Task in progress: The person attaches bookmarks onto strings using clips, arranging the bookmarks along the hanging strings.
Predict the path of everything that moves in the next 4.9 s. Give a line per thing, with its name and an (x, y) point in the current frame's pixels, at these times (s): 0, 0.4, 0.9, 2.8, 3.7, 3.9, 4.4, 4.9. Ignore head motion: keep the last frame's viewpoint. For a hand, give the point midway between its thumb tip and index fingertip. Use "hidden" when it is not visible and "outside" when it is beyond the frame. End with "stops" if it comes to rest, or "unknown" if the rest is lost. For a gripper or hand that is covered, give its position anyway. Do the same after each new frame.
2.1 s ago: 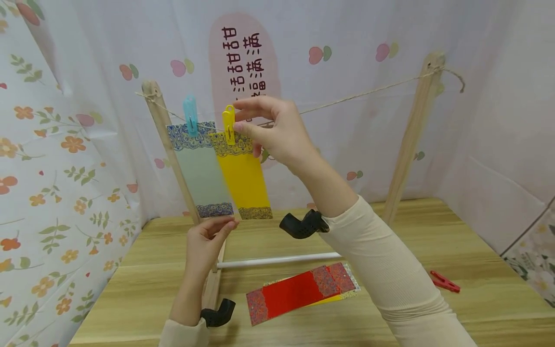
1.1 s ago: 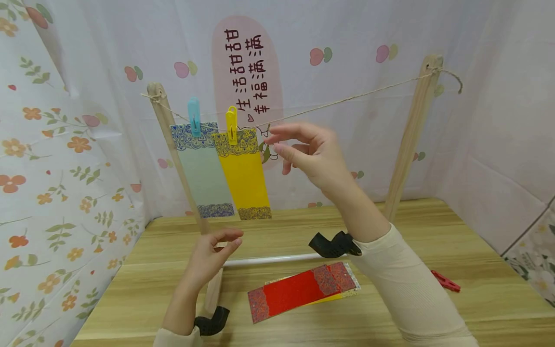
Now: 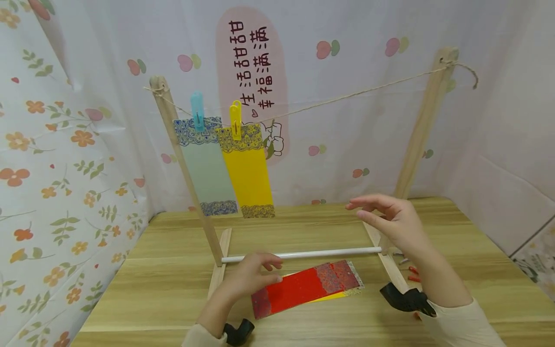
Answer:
red plastic clip: (415, 275) (415, 275) (415, 275) (419, 276) (417, 263) (417, 263) (414, 260) (407, 257)
left hand: (287, 272) (292, 280) (296, 283) (296, 295) (294, 297) (295, 297) (297, 290) (292, 281)
right hand: (358, 209) (395, 217) (426, 223) (424, 278) (422, 267) (421, 266) (418, 261) (407, 255)

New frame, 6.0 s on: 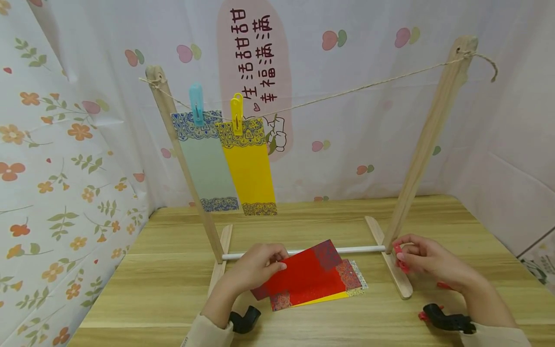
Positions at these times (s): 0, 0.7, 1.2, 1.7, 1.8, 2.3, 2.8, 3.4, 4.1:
red bookmark with patterned ends: (297, 271) (300, 258) (301, 245) (295, 218) (294, 215) (291, 202) (285, 189) (284, 182) (282, 173)
red plastic clip: (401, 257) (386, 251) (375, 247) (363, 222) (360, 217) (340, 195) (319, 175) (304, 150) (290, 126)
left hand: (290, 268) (290, 259) (289, 250) (282, 227) (281, 223) (280, 211) (276, 203) (275, 196) (274, 185)
right hand: (399, 254) (387, 247) (377, 242) (364, 218) (361, 212) (341, 190) (322, 169) (306, 145) (295, 118)

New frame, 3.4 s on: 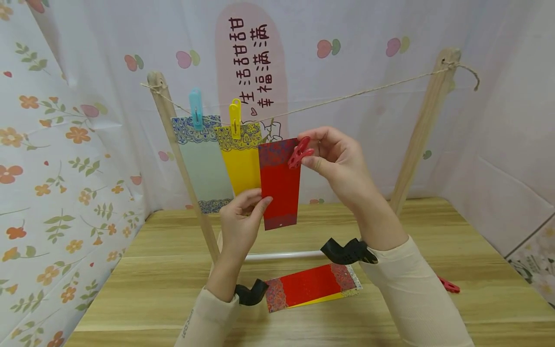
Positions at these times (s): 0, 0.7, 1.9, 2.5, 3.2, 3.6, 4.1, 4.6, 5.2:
red bookmark with patterned ends: (280, 184) (279, 176) (282, 172) (282, 171) (281, 175) (280, 171) (282, 174) (283, 176) (288, 174)
red plastic clip: (300, 153) (286, 130) (286, 106) (283, 109) (283, 116) stops
left hand: (272, 198) (271, 187) (274, 182) (275, 180) (273, 182) (271, 179) (272, 184) (272, 200) (273, 218)
right hand: (302, 149) (291, 123) (290, 96) (285, 98) (284, 106) (282, 102) (283, 107) (283, 111) (296, 110)

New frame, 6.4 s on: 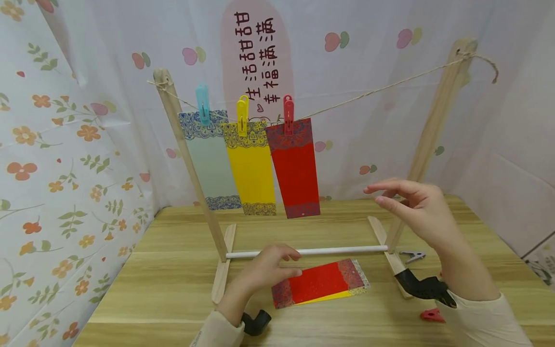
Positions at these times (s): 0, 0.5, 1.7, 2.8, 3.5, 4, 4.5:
red plastic clip: (461, 288) (461, 288) (461, 288) (452, 280) (452, 278) (451, 274) (447, 273)
left hand: (305, 267) (310, 274) (307, 284) (306, 290) (306, 288) (306, 282) (306, 278)
right hand: (377, 196) (420, 212) (449, 259) (448, 284) (447, 280) (448, 272) (447, 267)

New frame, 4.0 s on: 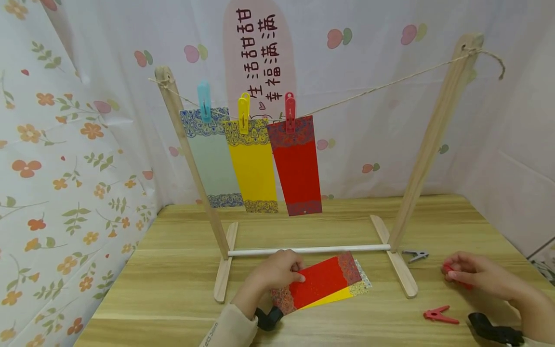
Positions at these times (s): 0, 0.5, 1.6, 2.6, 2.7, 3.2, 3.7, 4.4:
red bookmark with patterned ends: (317, 281) (316, 277) (320, 263) (326, 242) (326, 240) (330, 225) (329, 211) (329, 195)
red plastic clip: (454, 274) (452, 272) (433, 268) (402, 242) (399, 239) (402, 211) (384, 186) (361, 157)
left hand: (307, 281) (307, 277) (309, 265) (311, 251) (311, 248) (315, 238) (316, 228) (318, 214)
right hand: (452, 272) (450, 267) (435, 260) (406, 237) (403, 233) (406, 205) (390, 180) (367, 152)

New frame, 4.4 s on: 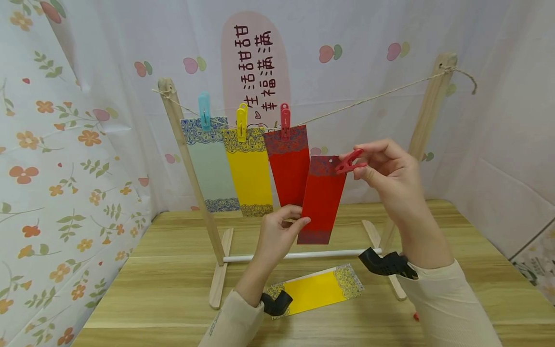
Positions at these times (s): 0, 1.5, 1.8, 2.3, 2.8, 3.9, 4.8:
red bookmark with patterned ends: (322, 200) (323, 177) (324, 174) (324, 174) (323, 174) (327, 176) (328, 174)
red plastic clip: (350, 163) (333, 114) (331, 108) (333, 113) (329, 116) stops
left hand: (312, 218) (317, 196) (319, 196) (319, 196) (317, 195) (319, 194) (316, 207)
right hand: (357, 158) (341, 104) (338, 97) (337, 100) (332, 105) (333, 110) (333, 111)

